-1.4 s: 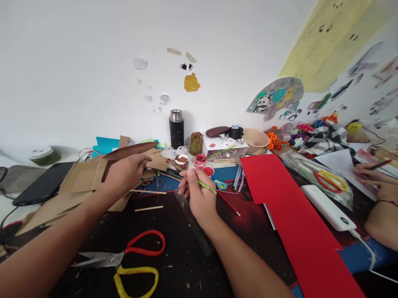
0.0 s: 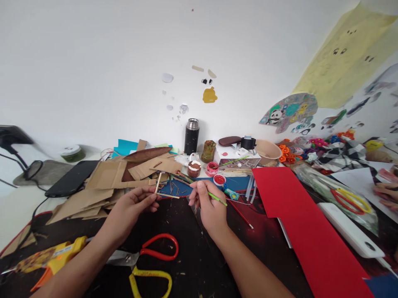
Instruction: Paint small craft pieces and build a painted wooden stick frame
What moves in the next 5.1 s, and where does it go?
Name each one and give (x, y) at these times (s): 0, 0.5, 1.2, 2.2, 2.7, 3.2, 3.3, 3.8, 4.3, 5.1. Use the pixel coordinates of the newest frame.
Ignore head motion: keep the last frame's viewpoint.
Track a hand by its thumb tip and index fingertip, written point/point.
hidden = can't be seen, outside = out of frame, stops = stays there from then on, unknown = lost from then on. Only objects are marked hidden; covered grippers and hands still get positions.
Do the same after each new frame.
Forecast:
green paintbrush: (213, 196) (200, 211) (208, 202) (203, 202) (201, 204) (201, 204) (202, 204) (207, 200) (208, 200) (210, 197)
short wooden stick: (158, 184) (155, 185) (159, 186) (160, 188) (159, 189) (158, 191) (157, 192) (157, 187) (156, 186) (161, 187)
right hand: (199, 181)/(189, 188) (183, 196)/(172, 204) (191, 187)/(181, 195) (189, 188)/(179, 197) (186, 191)/(177, 199) (187, 191)/(177, 199) (187, 190)/(178, 198) (193, 185)/(183, 193) (193, 186)/(183, 194) (196, 183)/(186, 191)

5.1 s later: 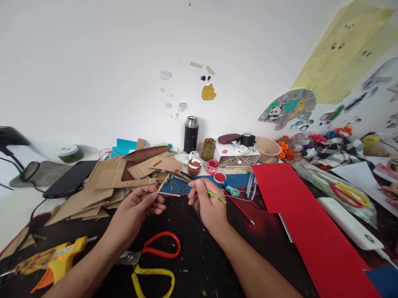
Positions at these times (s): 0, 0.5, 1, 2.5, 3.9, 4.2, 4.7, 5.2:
green paintbrush: (211, 194) (209, 193) (206, 197) (211, 196) (205, 204) (204, 202) (200, 207) (202, 205)
right hand: (197, 180)/(187, 188) (195, 181)/(186, 189) (191, 185)/(182, 193) (195, 182)/(185, 191) (187, 192)/(176, 200) (188, 188)/(179, 196) (182, 195)/(173, 204) (185, 193)/(175, 201)

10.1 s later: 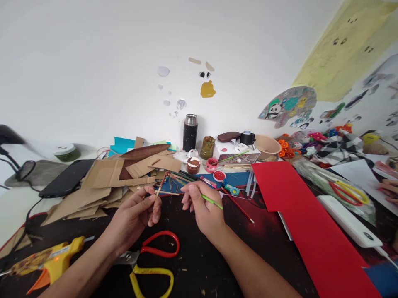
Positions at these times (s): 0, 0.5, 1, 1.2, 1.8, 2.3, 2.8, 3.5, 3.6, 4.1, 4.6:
green paintbrush: (206, 199) (205, 196) (192, 202) (189, 204) (188, 208) (197, 199) (199, 197) stops
short wooden stick: (160, 187) (155, 180) (145, 181) (144, 188) (152, 195) (163, 189) (163, 189) (165, 190) stops
left hand: (161, 196)/(154, 195) (158, 194)/(158, 188) (154, 192)/(149, 193) (159, 196)/(155, 197) (165, 202)/(162, 201) (149, 190)/(149, 181) (147, 191)/(145, 191) (148, 194)/(147, 194) stops
right hand: (192, 184)/(181, 192) (190, 183)/(180, 189) (174, 197)/(170, 199) (168, 202)/(167, 200) (166, 204)/(165, 205) (178, 193)/(175, 196) (183, 189)/(180, 192) stops

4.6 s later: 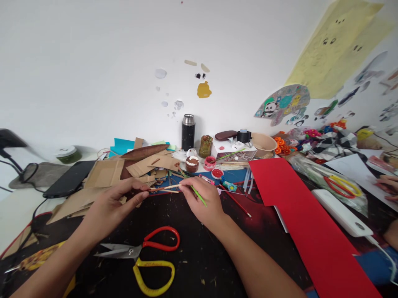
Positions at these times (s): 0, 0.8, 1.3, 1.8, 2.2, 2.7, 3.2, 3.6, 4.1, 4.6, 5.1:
green paintbrush: (195, 191) (207, 184) (200, 204) (198, 191) (202, 187) (210, 190) (198, 200) (199, 202) (202, 199) stops
short wooden stick: (165, 188) (162, 186) (149, 173) (170, 184) (174, 188) (158, 176) (158, 177) (158, 178) (157, 180) (154, 182) (154, 183)
left hand: (150, 192)/(147, 193) (151, 188)/(146, 190) (140, 181)/(138, 184) (159, 188)/(155, 195) (168, 196)/(162, 204) (154, 186)/(149, 194) (155, 187)/(149, 195) (155, 187)/(149, 194) (156, 187)/(149, 196) (150, 191)/(144, 194) (149, 193)/(143, 193)
right hand: (182, 186)/(178, 189) (194, 176)/(188, 178) (184, 192)/(174, 195) (183, 182)/(179, 186) (188, 178)/(183, 186) (195, 177)/(185, 183) (183, 189)/(174, 195) (183, 190)/(174, 196) (186, 187)/(176, 193) stops

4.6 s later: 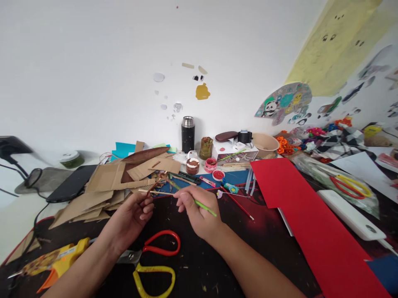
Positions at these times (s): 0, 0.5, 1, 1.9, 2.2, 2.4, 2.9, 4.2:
green paintbrush: (201, 204) (201, 202) (203, 197) (204, 192) (207, 187) (204, 189) (203, 186) (204, 184)
short wooden stick: (154, 185) (154, 186) (155, 185) (158, 183) (161, 184) (162, 186) (171, 193) (173, 191)
left hand: (149, 194)/(144, 198) (149, 197)/(143, 196) (150, 197)/(144, 196) (155, 193)/(148, 201) (160, 195)/(153, 203) (162, 199)/(155, 204) (163, 208)/(161, 210) (162, 198)/(160, 198)
right hand: (183, 193)/(172, 199) (184, 190)/(174, 197) (187, 185)/(177, 193) (190, 180)/(180, 189) (193, 175)/(184, 184) (190, 177)/(183, 185) (187, 178)/(185, 183) (186, 179)/(187, 183)

